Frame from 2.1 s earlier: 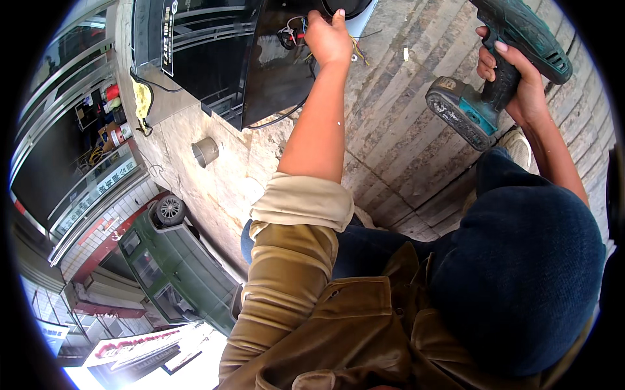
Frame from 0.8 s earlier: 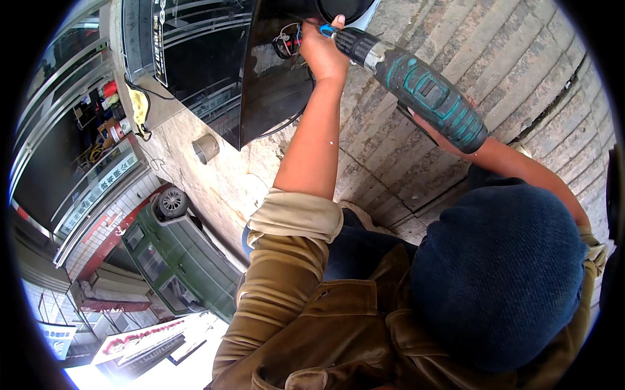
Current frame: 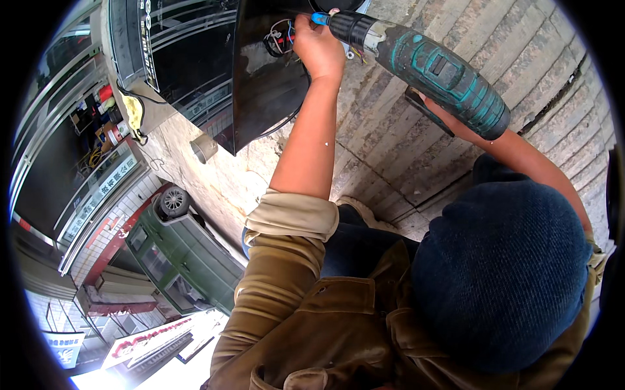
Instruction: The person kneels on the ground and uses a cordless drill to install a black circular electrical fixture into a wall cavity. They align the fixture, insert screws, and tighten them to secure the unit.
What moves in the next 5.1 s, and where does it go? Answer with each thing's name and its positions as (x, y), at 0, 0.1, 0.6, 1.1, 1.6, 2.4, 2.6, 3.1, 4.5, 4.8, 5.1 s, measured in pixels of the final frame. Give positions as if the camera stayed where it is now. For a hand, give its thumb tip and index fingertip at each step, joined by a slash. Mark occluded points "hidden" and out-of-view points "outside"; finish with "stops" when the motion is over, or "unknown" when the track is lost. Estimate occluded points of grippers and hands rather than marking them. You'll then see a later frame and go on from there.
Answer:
teal and black cordless drill: (433, 70) (433, 67) (461, 74) (467, 82) (436, 68) (415, 64) (448, 75) (525, 102) (527, 105) (531, 111) (538, 111)
left hand: (336, 13)/(322, 15) (337, 12)/(322, 17) (342, 20)/(332, 22) (328, 21)/(315, 26) (327, 21)/(317, 21) (316, 18)/(307, 19) (322, 13)/(314, 14) (327, 20)/(313, 17) (338, 54)/(334, 51) (359, 79)/(354, 75) (422, 115)/(415, 106)
right hand: (421, 101)/(415, 84) (419, 106)/(413, 86) (445, 104)/(439, 87) (454, 115)/(446, 97) (435, 98)/(430, 81) (418, 102)/(415, 80) (439, 108)/(433, 90) (503, 134)/(500, 116) (516, 135)/(516, 128) (518, 139)/(518, 126) (528, 141)/(527, 123)

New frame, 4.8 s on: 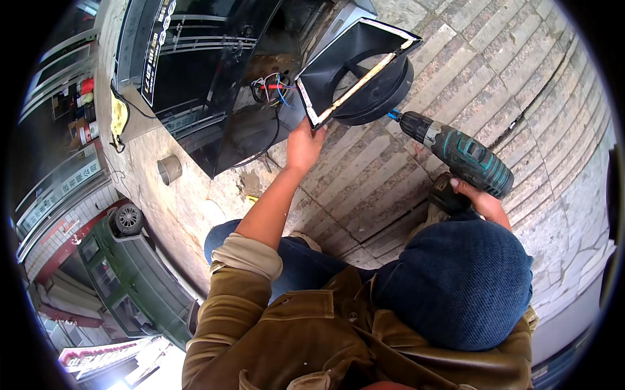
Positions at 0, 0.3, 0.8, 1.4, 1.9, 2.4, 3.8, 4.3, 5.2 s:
teal and black cordless drill: (467, 158) (473, 158) (493, 143) (515, 201) (484, 287) (485, 306) (473, 299) (473, 304) (474, 305)
bundle of colored wires: (276, 87) (276, 87) (276, 87) (286, 97) (278, 79) (277, 93) (282, 84) stops
left hand: (323, 128)/(319, 124) (370, 163)/(365, 155) (315, 185)/(314, 178) (327, 101)/(334, 94) (312, 55)/(323, 48) (347, 79)/(351, 63) (342, 82)/(346, 77) (344, 76)/(352, 65) (346, 91)/(353, 82)
right hand: (452, 182)/(454, 171) (462, 183)/(463, 168) (477, 170)/(478, 160) (500, 233)/(505, 221) (452, 297)/(460, 290) (454, 306)/(461, 299) (449, 309)/(459, 301) (444, 310)/(455, 303) (444, 306)/(458, 295)

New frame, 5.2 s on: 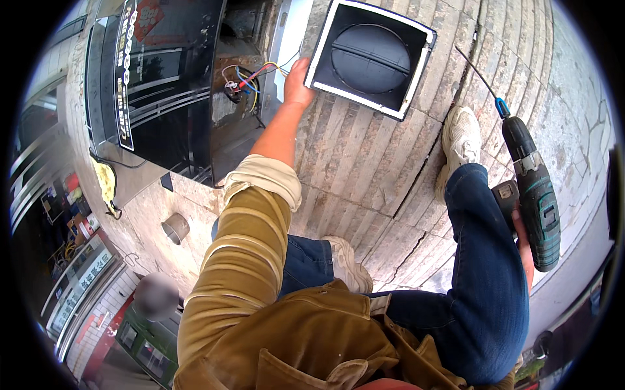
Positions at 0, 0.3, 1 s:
left hand: (312, 75)/(316, 63) (301, 83)/(299, 75) (303, 91)/(303, 88)

